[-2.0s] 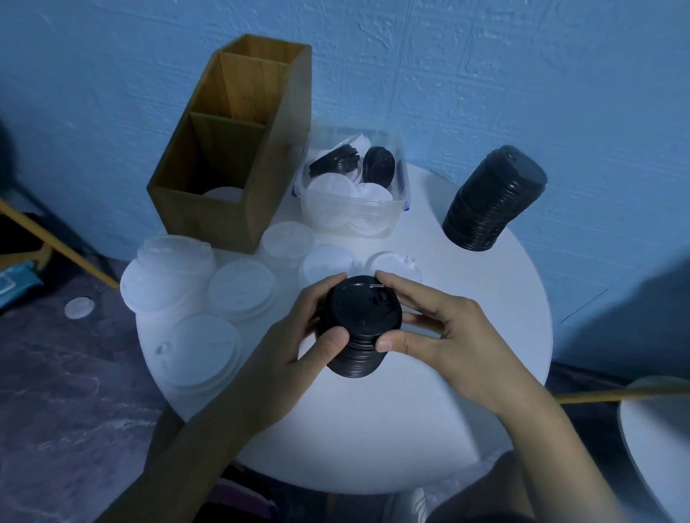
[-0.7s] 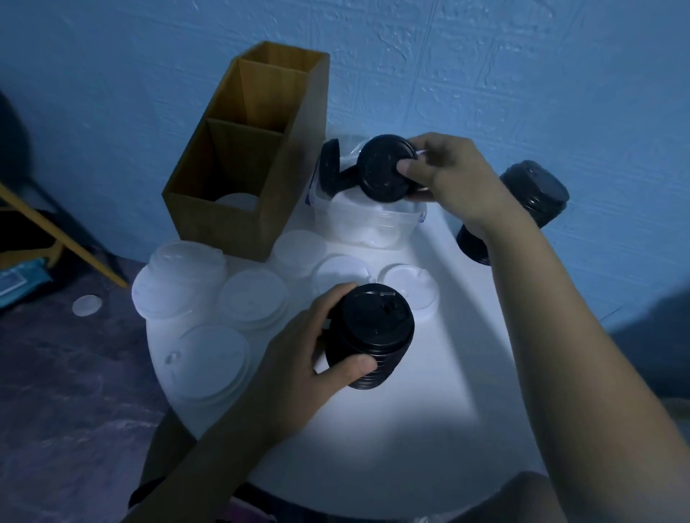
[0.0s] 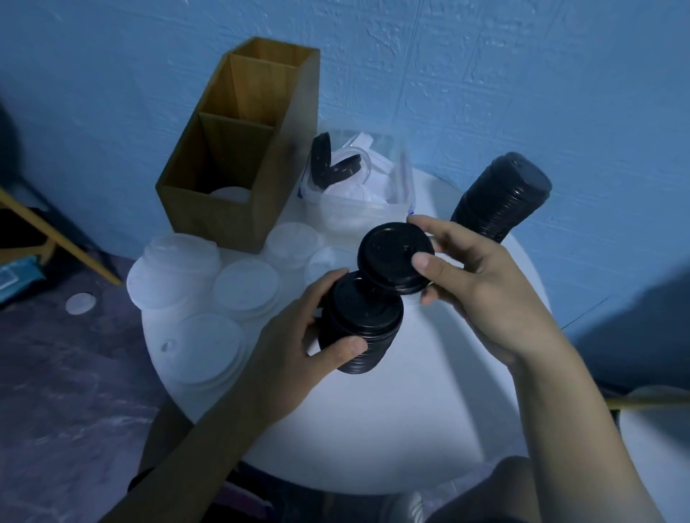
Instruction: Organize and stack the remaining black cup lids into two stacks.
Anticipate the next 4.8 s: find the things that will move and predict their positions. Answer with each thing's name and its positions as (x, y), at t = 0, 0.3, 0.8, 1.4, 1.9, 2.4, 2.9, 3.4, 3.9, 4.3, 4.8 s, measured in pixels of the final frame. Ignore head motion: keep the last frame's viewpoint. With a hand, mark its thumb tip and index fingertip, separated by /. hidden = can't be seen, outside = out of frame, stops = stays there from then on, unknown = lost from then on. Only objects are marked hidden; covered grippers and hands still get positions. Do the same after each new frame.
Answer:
black cup lid: (396, 258) (366, 292) (366, 299) (370, 303) (373, 302) (372, 307) (358, 297) (353, 294) (353, 294) (358, 300) (369, 311)
black cup lid: (320, 160) (320, 160) (320, 160) (320, 160) (320, 160) (320, 160) (320, 160) (319, 162) (331, 163) (376, 185) (394, 261)
small black cup lid: (344, 169) (344, 169) (344, 169) (344, 169) (344, 169) (344, 169) (344, 169) (336, 172) (352, 156) (406, 189) (417, 276)
left hand: (357, 343)/(350, 277) (358, 342)/(349, 277) (360, 343)/(354, 277) (361, 352)/(357, 281) (356, 347)/(353, 279) (343, 329)/(345, 286) (346, 342)/(339, 280) (344, 342)/(337, 275) (342, 340)/(334, 276) (346, 345)/(342, 281) (350, 348)/(346, 287)
right hand: (412, 263)/(406, 225) (389, 294)/(374, 255) (363, 327)/(360, 270) (366, 336)/(354, 282) (365, 339)/(377, 282) (376, 343)/(382, 274) (398, 248)/(388, 240) (335, 188)/(315, 131) (357, 168)/(348, 148) (402, 206)/(412, 176) (400, 298)/(413, 249)

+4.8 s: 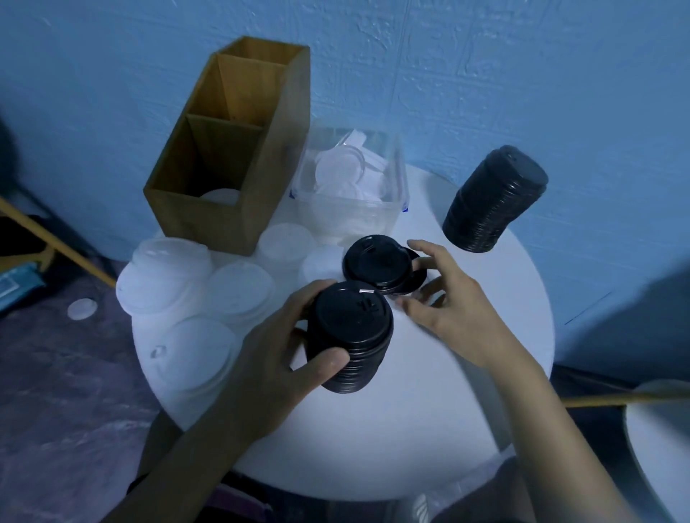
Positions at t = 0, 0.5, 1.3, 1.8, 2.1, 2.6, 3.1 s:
stack of black cup lids: (349, 336) (349, 336) (348, 342) (347, 349) stops
black cup lid: (376, 262) (383, 255) (404, 290) (354, 313) (358, 316) stops
small black cup lid: (408, 275) (425, 259) (362, 267) stops
right hand: (393, 298)/(405, 247) (400, 291)/(406, 245) (431, 283)/(421, 258) (371, 321)/(361, 288) (360, 346)/(356, 290) (372, 355)/(360, 299) (373, 355)/(361, 308)

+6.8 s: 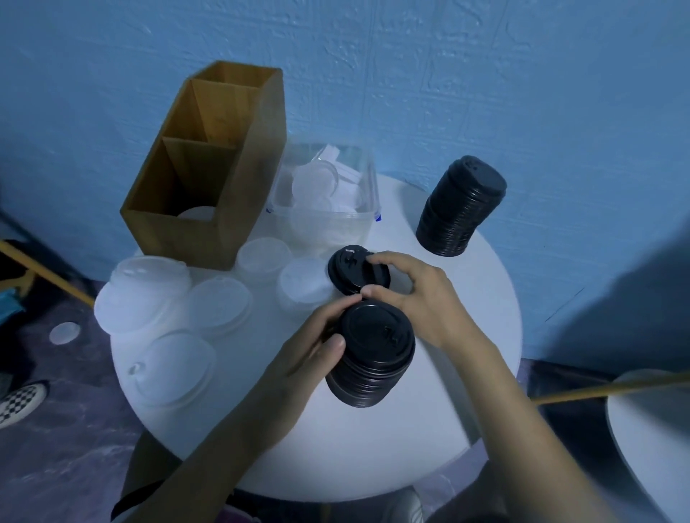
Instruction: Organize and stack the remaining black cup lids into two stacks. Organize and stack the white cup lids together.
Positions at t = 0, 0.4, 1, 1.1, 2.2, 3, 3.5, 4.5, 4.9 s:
stack of black cup lids: hidden hidden (415, 336) (420, 332) (453, 307) (473, 267) stops
black cup lid: hidden hidden (427, 315) (431, 311) (463, 285) (490, 246) stops
small black cup lid: (358, 271) (424, 252) (479, 170) stops
white cup lid: (305, 280) (305, 280) (305, 280) (305, 280) (305, 280) (305, 280) (305, 280) (357, 305) (357, 314)
right hand: (361, 290)/(366, 260) (428, 274)/(433, 243) (480, 178)/(479, 162) (480, 178)/(476, 165) (470, 311)/(484, 262) (476, 281)/(508, 239) (429, 367)/(436, 339) (339, 335)/(346, 292) (340, 348)/(346, 302)

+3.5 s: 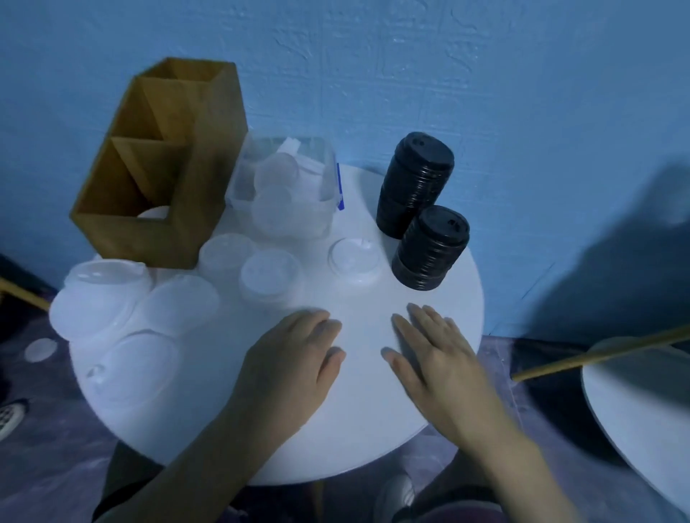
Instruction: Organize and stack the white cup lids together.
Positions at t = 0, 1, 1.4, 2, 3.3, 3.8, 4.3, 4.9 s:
white cup lid: (271, 272) (320, 294) (319, 304) (316, 307) (322, 358) (305, 378) (296, 374) hidden
white cup lid: hidden hidden hidden hidden (317, 308) (317, 308) (325, 301) (296, 362)
wide white cup lid: (134, 369) (134, 369) (134, 369) (134, 369) (245, 385) (259, 404) (265, 403) (261, 383)
stack of translucent lids: (100, 299) (100, 299) (100, 299) (146, 290) (175, 295) stops
left hand: (332, 357)/(331, 332) (241, 363)/(246, 346) (215, 361)/(216, 337) (188, 311)/(159, 276) (279, 414)/(256, 351) (276, 419)/(265, 355) (306, 430)/(290, 341) (312, 417)/(272, 323)
right hand: (392, 347)/(401, 321) (300, 323)/(306, 280) (302, 335)/(306, 290) (295, 339)/(298, 296) (298, 406)/(308, 348) (294, 424)/(294, 363) (326, 325)/(334, 285) (287, 403)/(306, 345)

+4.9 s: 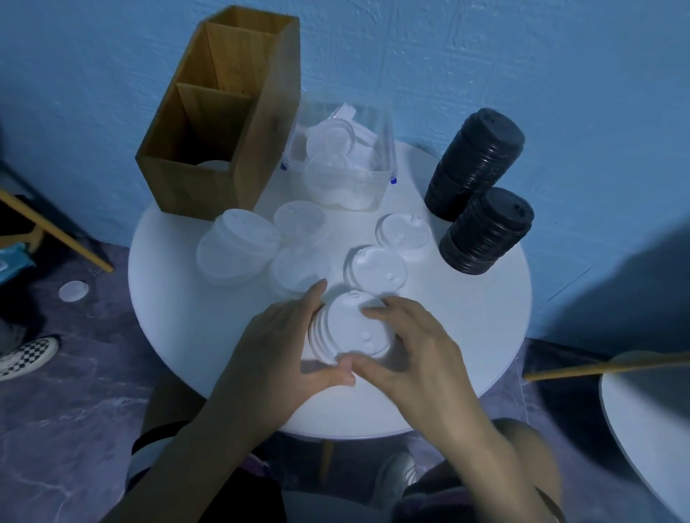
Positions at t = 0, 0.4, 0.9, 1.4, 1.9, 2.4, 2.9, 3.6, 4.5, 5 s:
white cup lid: (359, 324) (348, 328) (344, 326) (344, 322) hidden hidden hidden hidden hidden hidden
white cup lid: (378, 270) (378, 270) (379, 270) (395, 271) (354, 318) (349, 329) (347, 327) (341, 333) hidden hidden
white cup lid: hidden hidden hidden (372, 270) (372, 270) (372, 270) (372, 270) (383, 286) (352, 310) (350, 312)
left hand: (360, 380)/(325, 286) (346, 387)/(329, 299) (353, 371)/(333, 294) (344, 366)/(324, 300) (341, 369)/(328, 284) (346, 377)/(332, 308) (347, 378)/(331, 302) (342, 383)/(330, 311) (347, 368)/(326, 310) (348, 372)/(323, 300)
right hand: (341, 363)/(358, 311) (355, 351)/(354, 315) (387, 281)/(390, 262) (394, 283)/(402, 268) (357, 352)/(352, 311) (351, 364)/(350, 313) (366, 336)/(357, 310) (382, 319)/(398, 301) (342, 344)/(354, 284) (335, 343)/(358, 292)

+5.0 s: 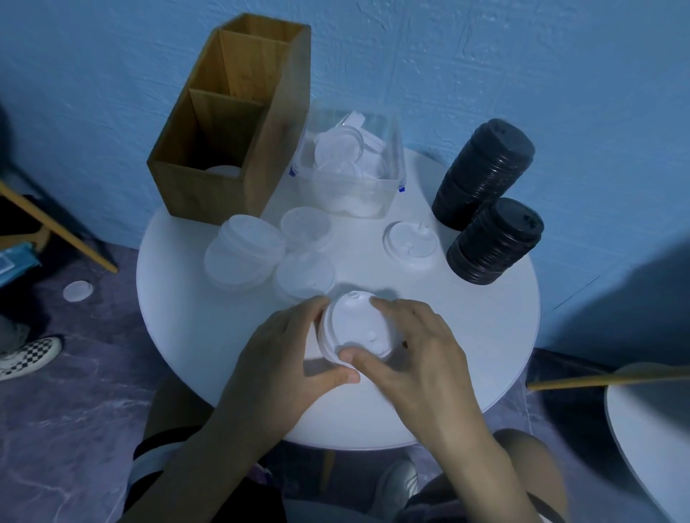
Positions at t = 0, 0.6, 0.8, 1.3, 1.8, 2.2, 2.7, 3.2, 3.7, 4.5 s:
white cup lid: (362, 324) (362, 326) (368, 320) (370, 320) (376, 331) (402, 321) (395, 314) hidden hidden hidden
translucent white cup lid: (305, 276) (305, 276) (305, 276) (305, 276) (314, 286) (317, 299) (316, 294) (357, 317) (352, 317) (351, 320)
white cup lid with tab: (411, 242) (411, 242) (411, 242) (411, 242) (411, 242) (411, 242) (411, 242) (411, 242) (411, 242) (374, 265)
left hand: (356, 382)/(331, 308) (359, 376)/(336, 302) (362, 376)/(326, 294) (343, 365)/(331, 325) (307, 337)/(307, 311) (328, 334)/(296, 316) (339, 332)/(293, 292) (364, 363)/(345, 298) (357, 364)/(336, 288) (352, 369)/(335, 296)
right hand: (345, 353)/(367, 301) (340, 355)/(367, 298) (360, 354)/(377, 283) (370, 355)/(378, 289) (374, 371)/(379, 296) (392, 358)/(403, 298) (397, 352)/(412, 290) (375, 356)/(379, 290) (366, 344)/(370, 292) (387, 282)/(387, 263)

